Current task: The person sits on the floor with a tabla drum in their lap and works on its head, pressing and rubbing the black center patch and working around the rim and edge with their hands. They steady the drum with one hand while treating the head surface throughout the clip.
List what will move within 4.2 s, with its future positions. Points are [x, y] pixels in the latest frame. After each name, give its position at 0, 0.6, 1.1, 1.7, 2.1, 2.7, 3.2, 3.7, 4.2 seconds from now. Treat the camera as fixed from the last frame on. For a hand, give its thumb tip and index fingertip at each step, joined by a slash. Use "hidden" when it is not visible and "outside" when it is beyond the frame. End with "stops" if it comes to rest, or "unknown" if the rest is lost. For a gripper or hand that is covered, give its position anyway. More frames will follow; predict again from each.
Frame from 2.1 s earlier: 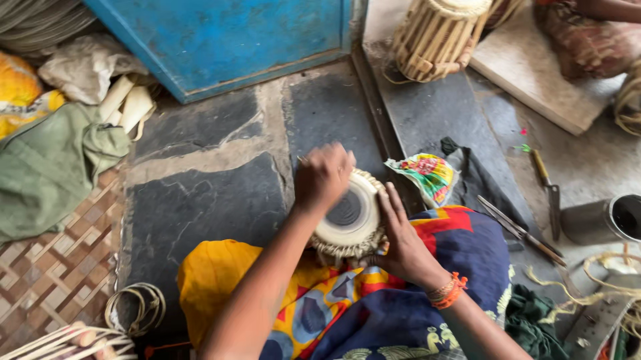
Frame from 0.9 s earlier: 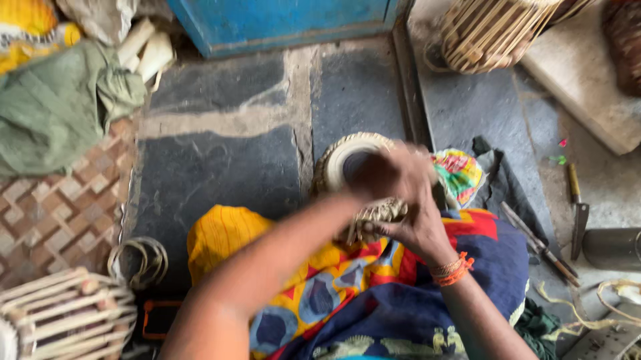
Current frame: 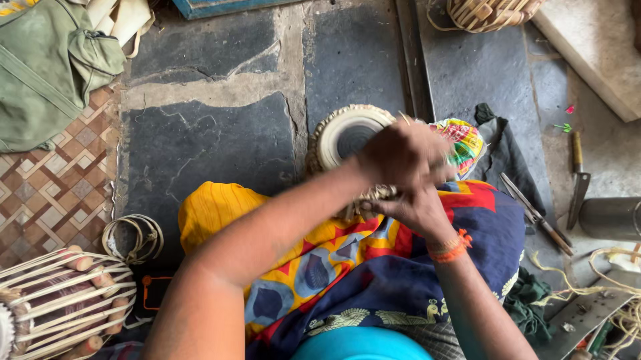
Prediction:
small tabla drum with black center patch: [355, 150] [370, 167] [376, 178] [377, 180] [369, 158] [376, 181] [371, 163] [377, 185] [373, 165]
left hand: [422, 123]/[408, 113] [446, 175]/[438, 162] [437, 164]/[426, 151] [432, 153]/[423, 139] [430, 159]/[423, 144] [424, 143]/[416, 130] [439, 172]/[430, 161] [434, 164]/[416, 157] [449, 179]/[435, 167]
right hand: [367, 209]/[399, 140] [395, 219]/[407, 156] [373, 225]/[422, 156] [374, 219]/[425, 153] [373, 216]/[393, 165] [374, 219]/[420, 153] [372, 220]/[416, 161] [376, 222]/[421, 170] [382, 224]/[424, 165]

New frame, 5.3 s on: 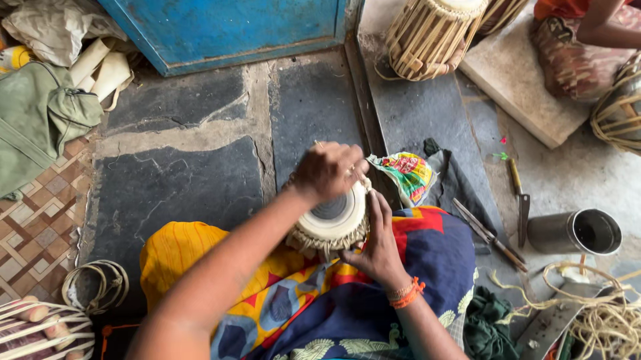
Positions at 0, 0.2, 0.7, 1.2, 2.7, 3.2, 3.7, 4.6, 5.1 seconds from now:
small tabla drum with black center patch: [330, 214] [325, 194] [332, 212] [325, 198] [329, 200] [331, 213] [325, 197] [330, 218] [328, 203]
left hand: [372, 194]/[363, 187] [374, 204]/[365, 195] [365, 192]/[357, 183] [362, 210]/[355, 197] [360, 208]/[354, 188] [357, 207]/[349, 185] [355, 204]/[351, 180] [377, 200]/[362, 186] [385, 217]/[368, 203]

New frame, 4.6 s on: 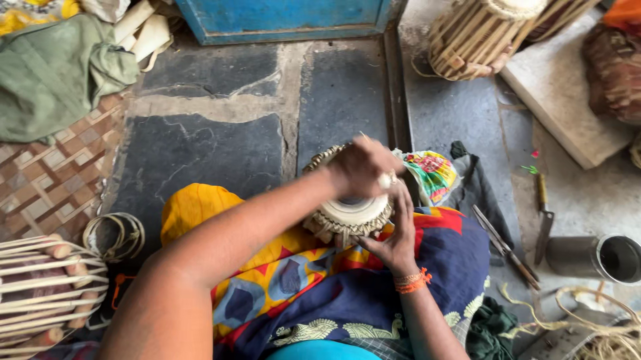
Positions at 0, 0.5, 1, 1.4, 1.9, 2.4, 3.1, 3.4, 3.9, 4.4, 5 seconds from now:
small tabla drum with black center patch: [350, 205] [348, 190] [352, 205] [347, 186] [350, 202] [350, 207] [360, 212] [363, 214] [364, 194] [352, 205] [355, 205]
left hand: [401, 192]/[387, 177] [407, 209]/[392, 193] [416, 207]/[396, 188] [419, 213]/[397, 192] [417, 188]/[398, 175] [408, 166]/[406, 134] [370, 148]/[367, 151] [373, 161]/[383, 159] [359, 151]/[363, 148] [354, 147]/[351, 146] [362, 145]/[366, 142]
right hand: [357, 236]/[392, 193] [359, 243]/[391, 197] [360, 240]/[400, 194] [362, 241]/[399, 197] [356, 235]/[398, 185] [364, 207]/[387, 170] [342, 175]/[355, 175] [342, 186]/[351, 181] [338, 196]/[343, 184] [333, 191]/[341, 184] [347, 184]/[353, 176]

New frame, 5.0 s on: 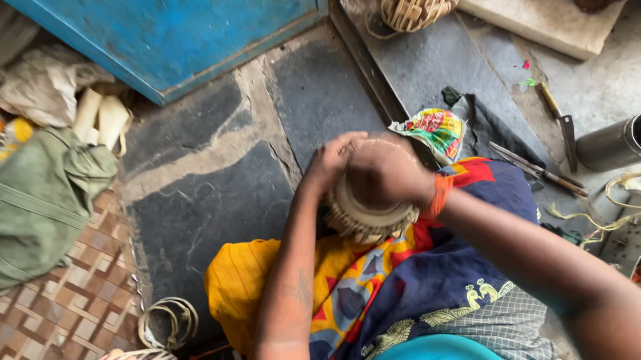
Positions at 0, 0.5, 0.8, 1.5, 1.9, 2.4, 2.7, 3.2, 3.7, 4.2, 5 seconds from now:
small tabla drum with black center patch: [372, 198] [384, 187] [385, 186] [381, 181] [375, 203] [378, 181] [375, 192] [378, 200] [379, 193] [382, 194] [376, 196]
left hand: [353, 138]/[354, 132] [358, 148]/[365, 142] [359, 147]/[366, 141] [346, 148]/[341, 152] [359, 148]/[363, 133] [352, 144]/[360, 137] stops
right hand: [355, 182]/[357, 172] [360, 222]/[356, 211] [364, 220]/[358, 208] [362, 188]/[364, 179] [354, 196]/[357, 186] [354, 207]/[357, 193] [360, 202]/[358, 188] [362, 191]/[360, 177] [370, 198]/[357, 184] [386, 183]/[379, 174] [371, 208]/[364, 190]

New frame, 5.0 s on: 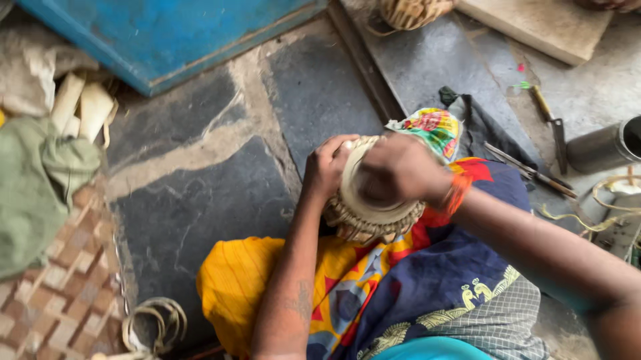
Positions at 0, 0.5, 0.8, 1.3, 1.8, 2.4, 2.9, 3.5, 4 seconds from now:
small tabla drum with black center patch: [373, 195] [381, 181] [381, 180] [377, 192] [380, 181] [372, 199] [379, 181] [374, 192] [374, 180]
right hand: [369, 207]/[362, 189] [365, 208]/[362, 192] [358, 215]/[363, 200] [370, 190]/[382, 180] [364, 211]/[362, 196] [356, 183]/[358, 173] [352, 218]/[351, 205] [345, 210]/[343, 198] [336, 217]/[333, 207]

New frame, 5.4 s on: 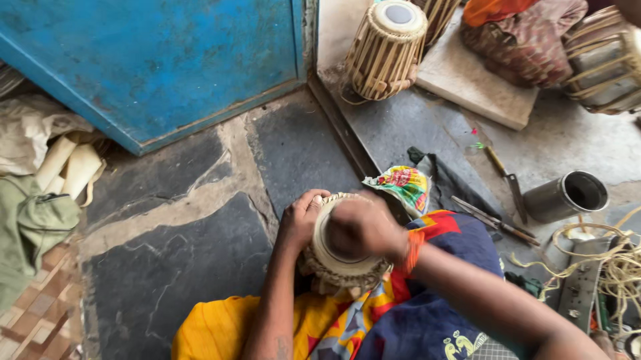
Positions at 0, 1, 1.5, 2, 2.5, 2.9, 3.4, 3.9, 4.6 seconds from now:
small tabla drum with black center patch: [347, 242] [354, 256] [354, 251] [354, 251] [349, 252] [356, 246] [351, 254] [355, 245] [353, 246]
left hand: [319, 199]/[327, 195] [343, 203]/[349, 203] stops
right hand: [332, 257]/[327, 240] [354, 305]/[352, 292] [354, 296]/[359, 272] [370, 284]/[372, 271] [356, 265]/[358, 252] [349, 283]/[343, 269] [354, 272]/[348, 258] [344, 274]/[336, 259] [352, 287]/[351, 264]

